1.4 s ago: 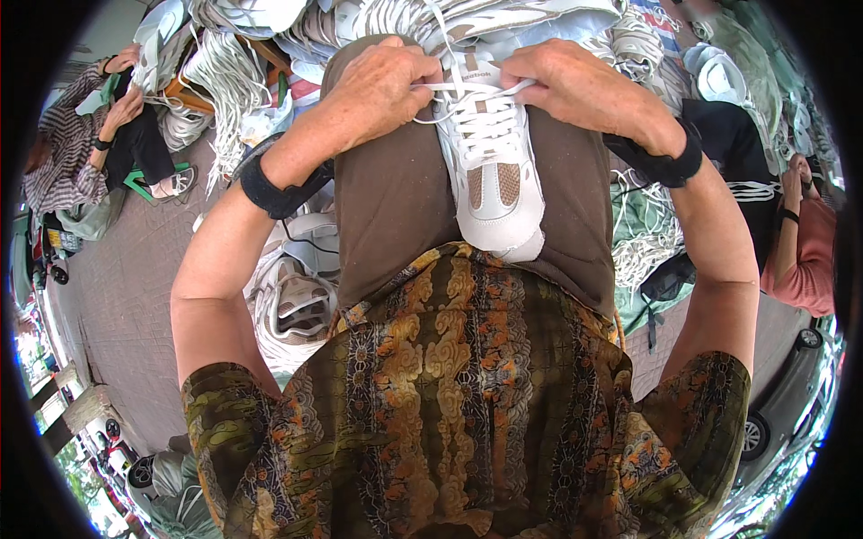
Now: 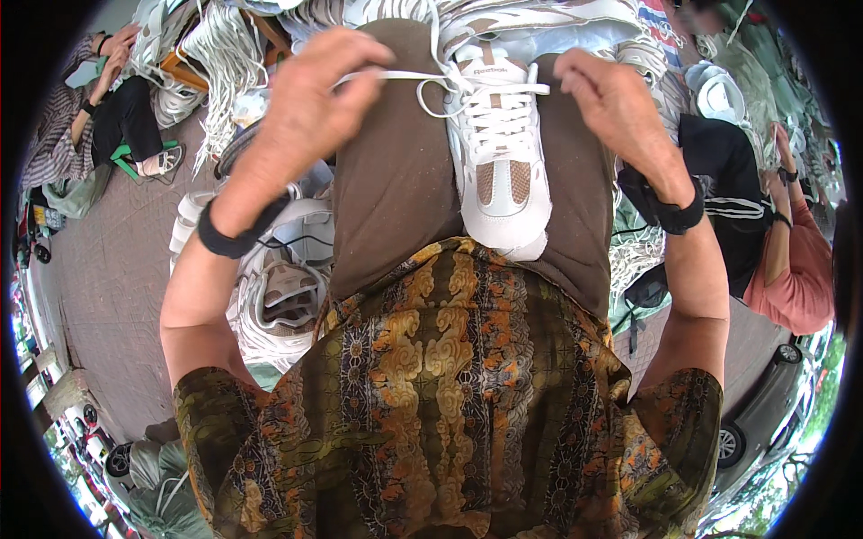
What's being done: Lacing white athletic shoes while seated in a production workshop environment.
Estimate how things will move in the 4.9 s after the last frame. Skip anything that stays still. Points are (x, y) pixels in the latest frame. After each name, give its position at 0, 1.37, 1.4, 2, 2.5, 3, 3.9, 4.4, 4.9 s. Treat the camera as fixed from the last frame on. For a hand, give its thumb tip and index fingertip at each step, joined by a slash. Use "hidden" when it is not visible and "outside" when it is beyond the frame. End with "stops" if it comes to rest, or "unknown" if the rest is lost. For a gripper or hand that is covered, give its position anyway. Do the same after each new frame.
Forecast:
left hand: (375, 79)/(375, 57) (451, 67)/(471, 59) (450, 64)/(472, 55) (451, 91)/(461, 84) (417, 67)/(433, 48) (428, 79)/(441, 61) (439, 106)/(447, 97) (466, 75)/(448, 94) (444, 100)/(446, 92)
right hand: (564, 75)/(563, 70) (626, 56)/(601, 59) (628, 57)/(602, 58) (676, 69)/(650, 64) (645, 114)/(645, 112) (573, 86)/(568, 81) (594, 145)/(596, 148) (583, 59)/(581, 91) (579, 93)/(580, 120)

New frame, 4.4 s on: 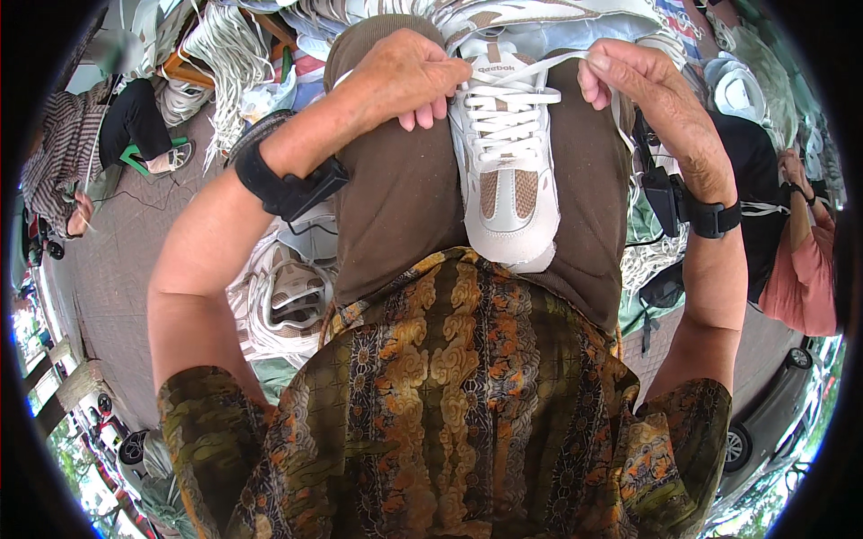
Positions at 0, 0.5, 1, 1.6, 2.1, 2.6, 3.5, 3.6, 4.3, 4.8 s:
left hand: (469, 73)/(451, 94) (446, 102)/(449, 93) (450, 85)/(458, 80) (447, 115)/(451, 112) (452, 113)/(454, 106) (443, 115)/(461, 107) (449, 91)/(438, 92) (457, 85)/(445, 92) (434, 109)/(448, 102) (450, 114)/(457, 108)
right hand: (597, 58)/(594, 92) (592, 95)/(593, 125) (599, 73)/(591, 103) (618, 103)/(618, 144) (624, 76)/(623, 97) (656, 91)/(650, 117) (642, 100)/(635, 121) (652, 112)/(647, 136) (624, 101)/(619, 81) (609, 97)/(603, 87)

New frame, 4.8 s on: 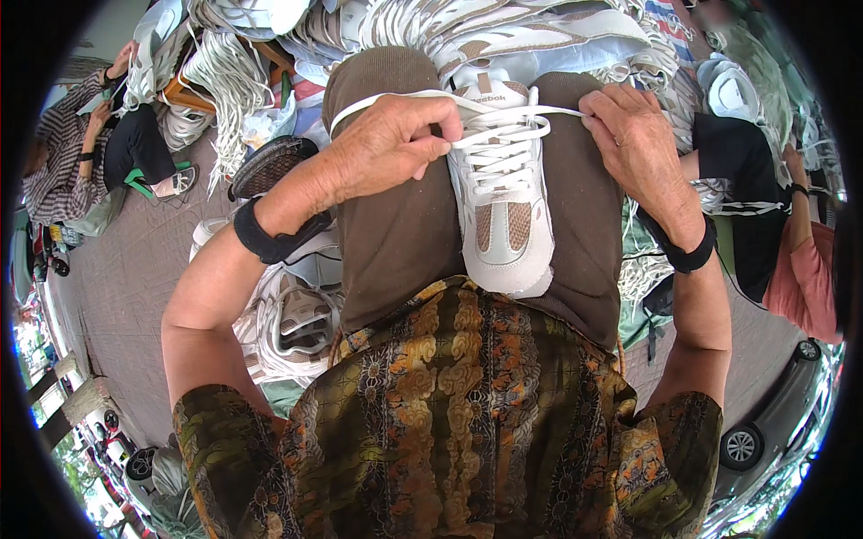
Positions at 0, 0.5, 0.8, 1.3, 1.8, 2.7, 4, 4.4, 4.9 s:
left hand: (445, 147)/(452, 141) (438, 138)/(447, 130) (433, 148)/(443, 142) (430, 105)/(437, 95) (351, 99)/(347, 97) (446, 144)/(470, 118) (414, 102)/(414, 101) (277, 132)/(279, 126) (242, 150)/(243, 147)
right hand: (600, 118)/(595, 109) (607, 147)/(599, 145) (628, 119)/(615, 99) (662, 95)/(656, 84) (729, 94)/(724, 76) (725, 120)/(722, 110) (568, 88)/(560, 88) (570, 117)/(567, 116) (564, 112)/(553, 106)

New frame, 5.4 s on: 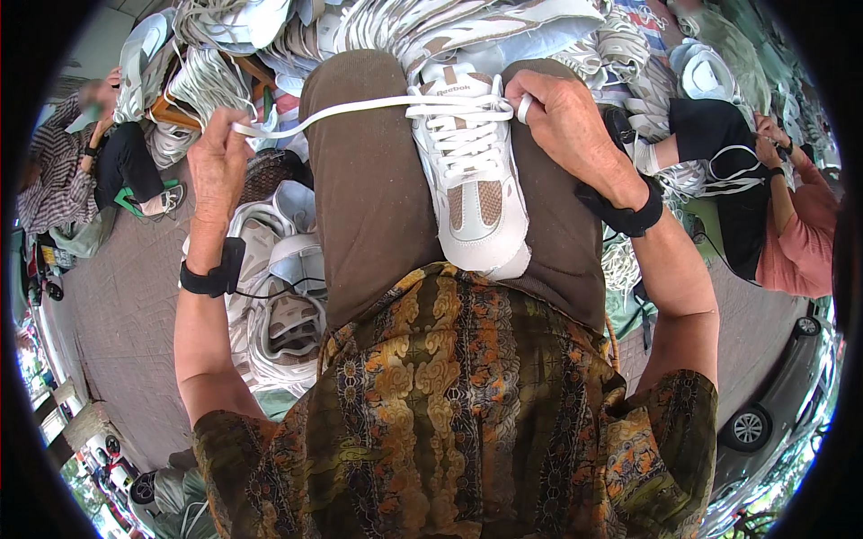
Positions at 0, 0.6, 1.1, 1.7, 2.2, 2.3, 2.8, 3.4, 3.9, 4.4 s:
left hand: (244, 122)/(247, 115) (383, 77)/(399, 66) (396, 96)/(410, 91) (411, 104)/(418, 94) (413, 108)/(420, 92) (408, 108)/(416, 96) (401, 111)/(414, 98) (375, 97)/(386, 91) (398, 120)/(406, 108) (427, 118)/(415, 112)
right hand: (524, 96)/(519, 92) (529, 93)/(522, 88) (521, 88)/(512, 83) (523, 88)/(516, 78) (536, 83)/(499, 69) (546, 64)/(511, 48) (441, 99)/(439, 94) (540, 74)/(526, 62) (621, 49)/(623, 50) (619, 66)/(619, 65)

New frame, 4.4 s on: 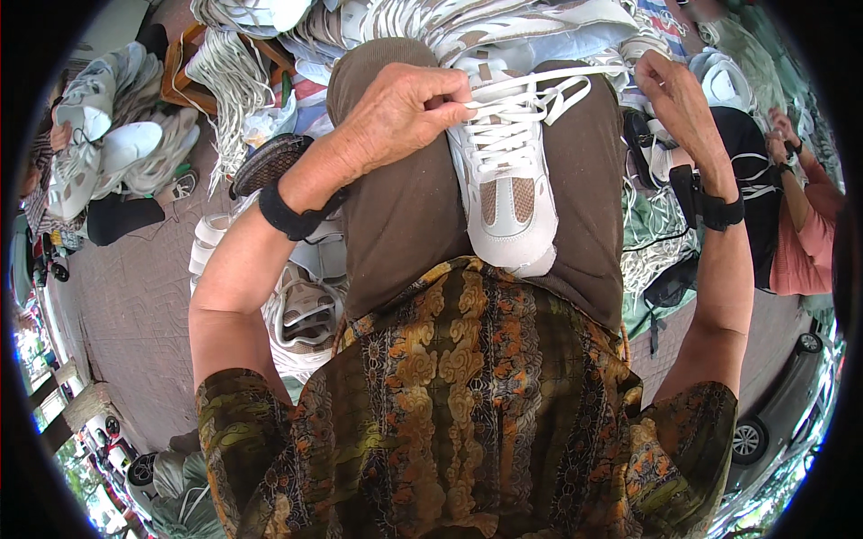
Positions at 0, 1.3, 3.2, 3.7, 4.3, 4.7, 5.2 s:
white and tan shoe upper: hidden hidden hidden hidden hidden (518, 132) (508, 108)
stack of nested shoe uppers: (496, 23) (496, 23) (496, 23) (496, 23) (518, 3) outside (504, 22)
left hand: (462, 111)/(450, 103) (458, 96)/(465, 95) (343, 93)/(343, 94) (272, 116)/(278, 114) (488, 17)/outside (427, 21)/outside (480, 22)/outside
right hand: (648, 73)/(648, 72) (671, 39)/(657, 38) (569, 82)/(570, 92) (546, 106)/(545, 94) (537, 211)/(509, 172) (574, 30)/(550, 6) (565, 19)/(553, 18)

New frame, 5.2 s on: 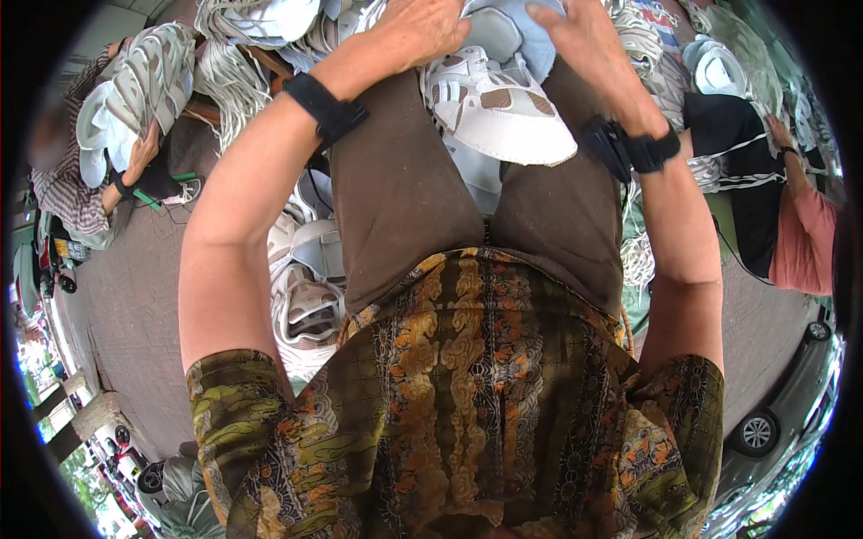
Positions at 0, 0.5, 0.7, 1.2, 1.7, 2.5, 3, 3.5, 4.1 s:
white and tan shoe upper: (496, 102) (509, 75) (503, 20) (530, 52) (518, 108) (527, 107) (516, 113) (512, 117) (521, 115)
stack of nested shoe uppers: (488, 20) (507, 11) outside outside outside (504, 4) (496, 4) (476, 1) (478, 15)
left hand: (464, 22)/outside (450, 20)/(448, 11) outside outside (493, 42)/(489, 27) (485, 29)/(482, 21) (479, 28)/(480, 28) (453, 54)/(468, 40) (502, 52)/(495, 54)
right hand: (544, 13)/(533, 12) (560, 100)/(544, 59) (555, 7)/outside (595, 39)/outside (568, 156)/(553, 119) (560, 163)/(549, 128) (559, 161)/(549, 128) (565, 160)/(554, 124) (571, 161)/(554, 123)

